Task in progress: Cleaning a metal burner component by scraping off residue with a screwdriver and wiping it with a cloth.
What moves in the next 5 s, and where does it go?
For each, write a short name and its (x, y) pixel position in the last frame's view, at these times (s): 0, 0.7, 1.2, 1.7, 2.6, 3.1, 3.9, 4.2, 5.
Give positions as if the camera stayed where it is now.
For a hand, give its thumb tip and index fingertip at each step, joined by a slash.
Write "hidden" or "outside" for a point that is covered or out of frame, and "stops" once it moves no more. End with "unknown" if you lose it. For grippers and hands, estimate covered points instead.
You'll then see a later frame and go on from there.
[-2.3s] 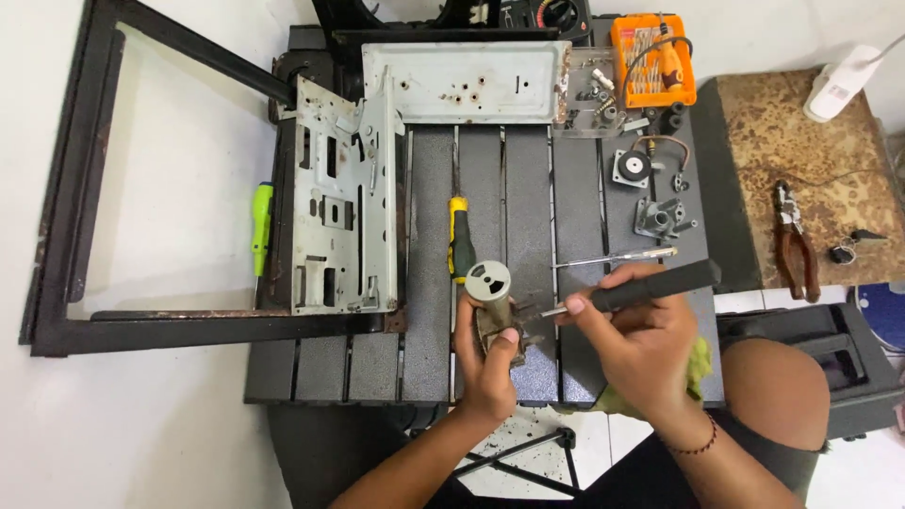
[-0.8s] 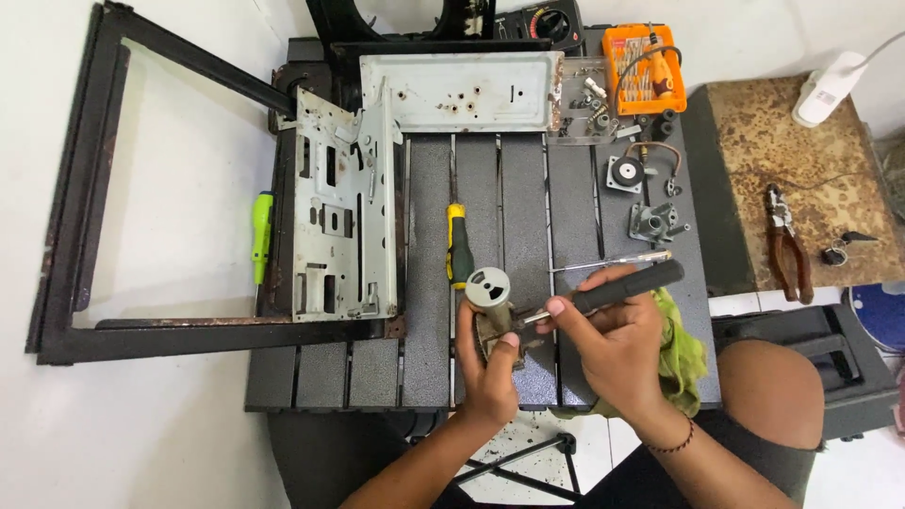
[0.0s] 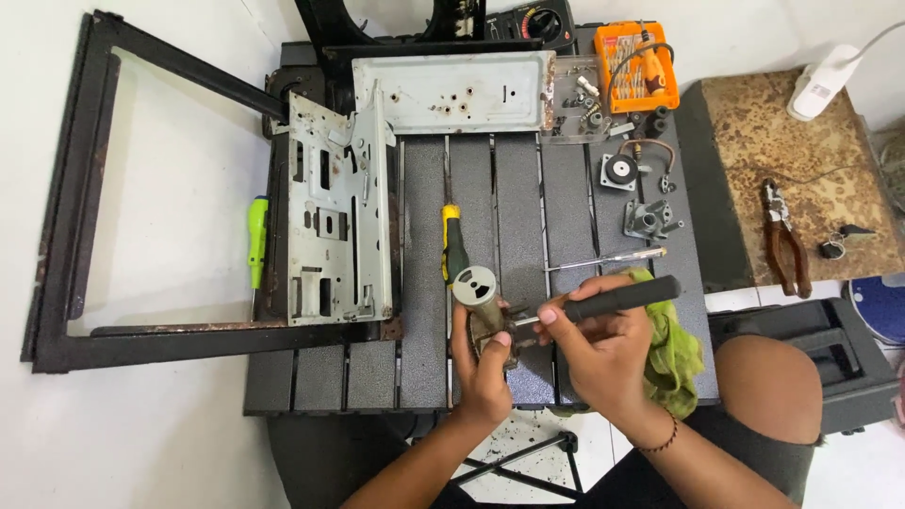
metal burner tube with round cap: (486, 318) (490, 316) (487, 314) (486, 315) (490, 313) (497, 312) (504, 321) (508, 322) (513, 325)
black-handled screwdriver: (597, 304) (607, 307) (602, 309) (598, 308) (594, 296) (612, 304) (603, 290) stops
left hand: (503, 338)/(493, 296) (504, 337)/(501, 309) (502, 335)/(503, 305) (502, 339)/(500, 306) (503, 337)/(504, 309) (510, 336)/(501, 319) stops
right hand: (542, 314)/(574, 302) (553, 310)/(585, 302) (549, 311)/(580, 304) (545, 312)/(577, 304) (548, 304)/(571, 295) (556, 308)/(591, 296) (558, 295)/(587, 288) stops

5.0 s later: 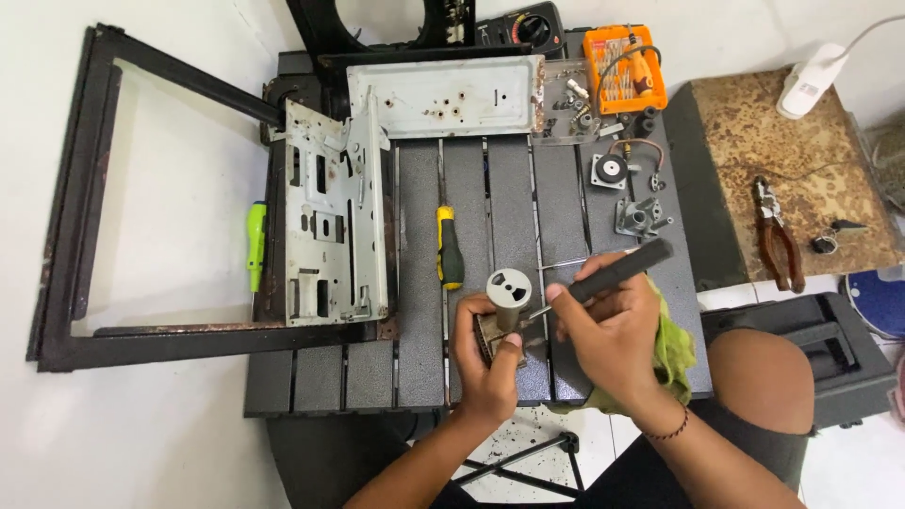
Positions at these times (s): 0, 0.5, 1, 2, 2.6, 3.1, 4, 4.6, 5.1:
metal burner tube with round cap: (506, 321) (498, 318) (502, 320) (487, 303) (486, 302) (494, 302) (495, 291) (503, 312) (495, 370)
black-handled screwdriver: (598, 283) (602, 272) (616, 279) (594, 322) (597, 321) (599, 309) (607, 300) (609, 320) (609, 330)
left hand: (511, 341)/(500, 316) (506, 337)/(496, 308) (510, 338)/(501, 313) (500, 329)/(496, 315) (504, 329)/(495, 311) (507, 331)/(498, 309) (472, 308)/(491, 286) (485, 314)/(507, 271) (460, 304)/(470, 306)
right hand: (550, 288)/(577, 282) (554, 280)/(583, 271) (561, 286)/(591, 277) (537, 320)/(565, 312) (537, 309)/(570, 311) (544, 301)/(574, 299) (578, 320)/(589, 294) (561, 360)/(579, 335) (546, 332)/(570, 325)

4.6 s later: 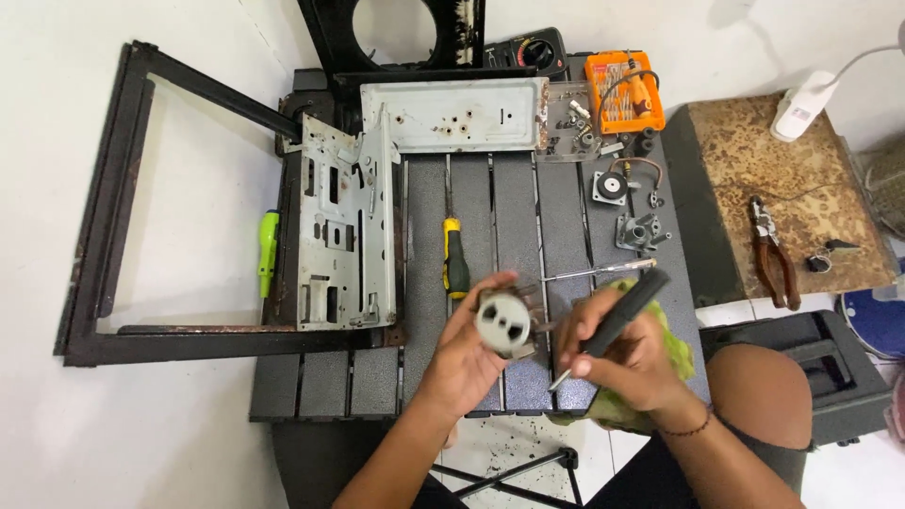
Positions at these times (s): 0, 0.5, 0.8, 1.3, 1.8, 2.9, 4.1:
metal burner tube with round cap: (508, 320) (499, 377) (500, 378) (507, 378) (508, 377) (514, 380) (517, 380)
black-handled screwdriver: (611, 328) (610, 338) (603, 335) (601, 342) (601, 340) (594, 315) (593, 313)
left hand: (491, 321)/(512, 280) (466, 312)/(476, 314) (470, 323)/(478, 321) (475, 325)/(480, 321) (474, 323)/(481, 321) (480, 323)/(484, 323) (479, 332)/(486, 332)
right hand: (565, 366)/(582, 342) (550, 339)/(573, 332) (547, 335)/(571, 335) (544, 336)/(567, 336) (547, 335)/(568, 335) (543, 320)/(564, 314) (547, 319)/(565, 313)

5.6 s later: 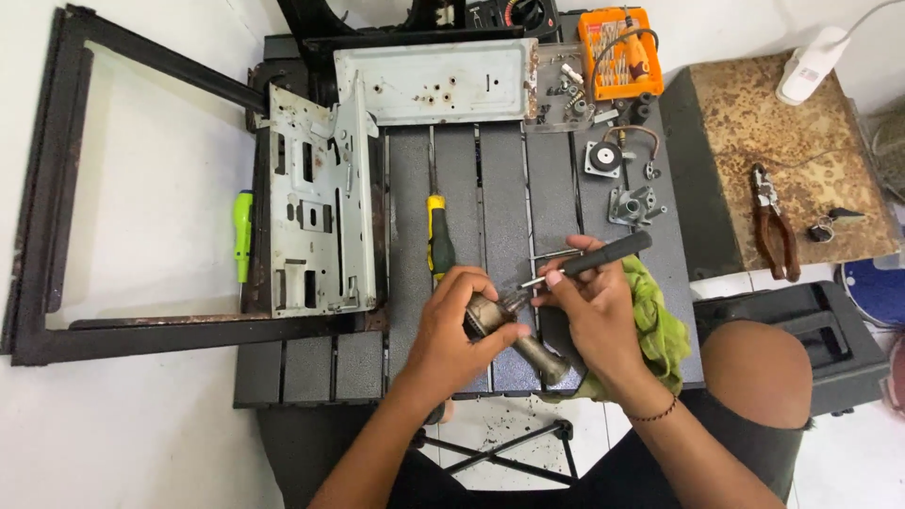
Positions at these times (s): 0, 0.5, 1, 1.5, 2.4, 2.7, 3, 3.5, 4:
left hand: (524, 328)/(493, 302) (517, 347)/(491, 311) stops
right hand: (553, 275)/(573, 239) (563, 270)/(575, 221) (560, 277)/(602, 226) (552, 280)/(574, 246) (543, 288)/(568, 256) (547, 289)/(574, 257) (550, 287)/(578, 257) (547, 290)/(570, 261) (552, 294)/(580, 266)

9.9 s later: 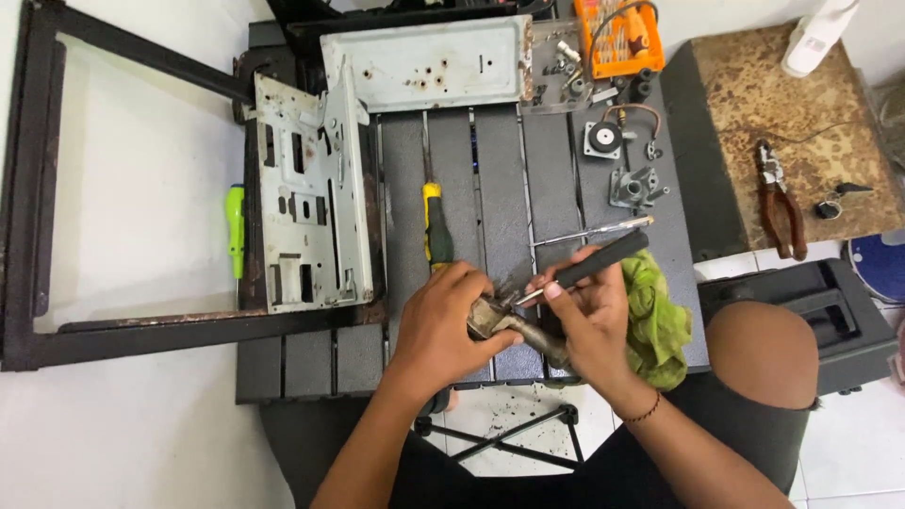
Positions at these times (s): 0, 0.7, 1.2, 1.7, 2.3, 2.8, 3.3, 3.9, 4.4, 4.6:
black-handled screwdriver: (581, 270) (578, 267) (579, 257) (566, 254) (564, 260) (568, 260) (586, 261) (580, 231) (550, 240) (556, 241)
right hand: (553, 284)/(578, 257) (550, 284)/(575, 253) (548, 275)/(577, 240) (537, 272)/(557, 241) (530, 277)/(551, 247) (536, 281)/(555, 251) (552, 276)/(579, 248) (551, 257)/(569, 223) (530, 261)/(540, 224) (537, 259)/(547, 226)

